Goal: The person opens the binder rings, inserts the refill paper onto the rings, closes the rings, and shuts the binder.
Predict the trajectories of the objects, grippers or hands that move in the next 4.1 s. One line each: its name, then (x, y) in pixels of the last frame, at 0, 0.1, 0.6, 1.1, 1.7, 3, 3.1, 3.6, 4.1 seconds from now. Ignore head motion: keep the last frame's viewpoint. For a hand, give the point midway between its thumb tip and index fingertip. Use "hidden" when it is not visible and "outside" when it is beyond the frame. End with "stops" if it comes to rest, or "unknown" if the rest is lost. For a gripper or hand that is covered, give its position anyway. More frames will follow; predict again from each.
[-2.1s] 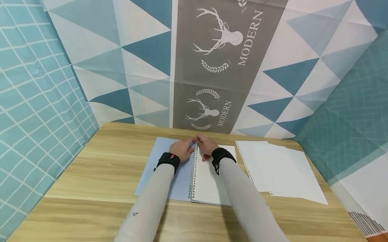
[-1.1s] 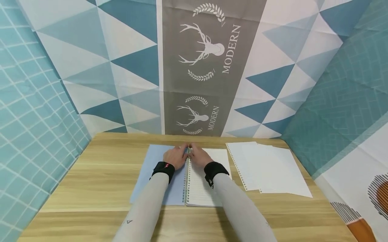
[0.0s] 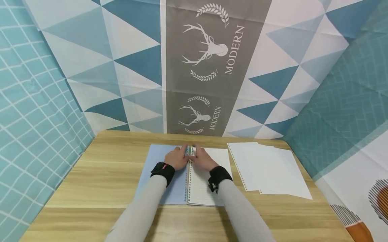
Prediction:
left hand: (184, 153) (183, 158) (185, 188) (183, 190) (183, 190) (184, 168) (186, 163) (196, 164) (201, 162)
right hand: (188, 152) (189, 157) (188, 191) (190, 193) (189, 190) (195, 168) (197, 164) (196, 158) (199, 157)

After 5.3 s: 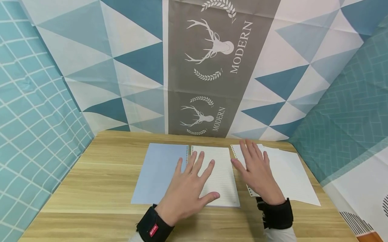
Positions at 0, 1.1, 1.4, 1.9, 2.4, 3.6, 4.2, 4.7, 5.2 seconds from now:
white punched refill sheet: (289, 175) (289, 175) (289, 175) (289, 175) (286, 175) (286, 171) (286, 169) (287, 162) (287, 153)
left hand: (214, 178) (239, 213) (241, 220) (241, 230) (237, 238) (235, 238) (234, 236) (235, 223) (228, 203)
right hand: (234, 151) (289, 156) (302, 172) (304, 190) (304, 194) (310, 193) (308, 184) (304, 176) (307, 170)

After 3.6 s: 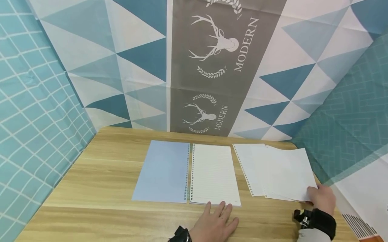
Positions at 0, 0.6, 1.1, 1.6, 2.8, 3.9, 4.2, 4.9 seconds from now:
white punched refill sheet: (289, 172) (289, 170) (290, 162) (291, 154) hidden (279, 137) (274, 135) (263, 132)
left hand: (236, 238) (235, 235) (236, 223) (229, 202) (201, 168) (187, 158) (182, 155) (170, 147)
right hand: (312, 195) (311, 185) (307, 177) (310, 171) unknown

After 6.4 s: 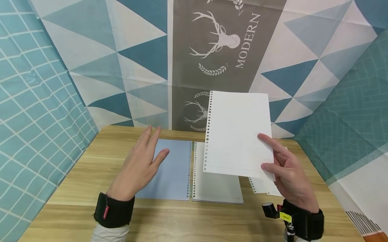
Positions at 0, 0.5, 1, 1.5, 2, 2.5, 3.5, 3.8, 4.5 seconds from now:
white punched refill sheet: (238, 134) (232, 136) (228, 139) (227, 142) (225, 145) (223, 148) (224, 167) (224, 168) (227, 163)
left hand: (159, 139) (169, 142) (187, 150) (193, 155) unknown
right hand: (260, 152) (253, 151) (248, 152) (243, 156) (242, 157) (238, 158) (231, 164) (235, 168) (238, 163)

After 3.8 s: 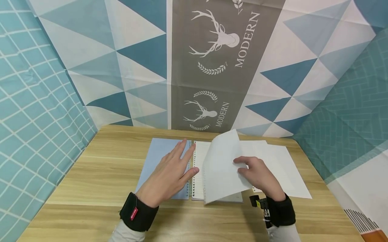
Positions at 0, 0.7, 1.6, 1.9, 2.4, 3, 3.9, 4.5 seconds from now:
white punched refill sheet: (223, 167) (226, 162) (225, 171) (225, 171) (224, 162) (222, 157) (215, 161) (214, 161)
right hand: (234, 167) (238, 162) (235, 167) (235, 167) (236, 159) (234, 158) (225, 161) (223, 161)

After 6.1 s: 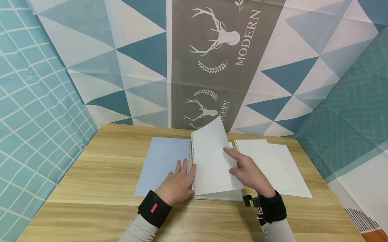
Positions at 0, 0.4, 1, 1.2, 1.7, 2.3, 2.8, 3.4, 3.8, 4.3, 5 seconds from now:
white punched refill sheet: (213, 159) (213, 159) (214, 159) (214, 160) (215, 160) (215, 160) (216, 162) (215, 164) stops
left hand: (192, 181) (192, 180) (191, 182) (190, 185) (190, 187) stops

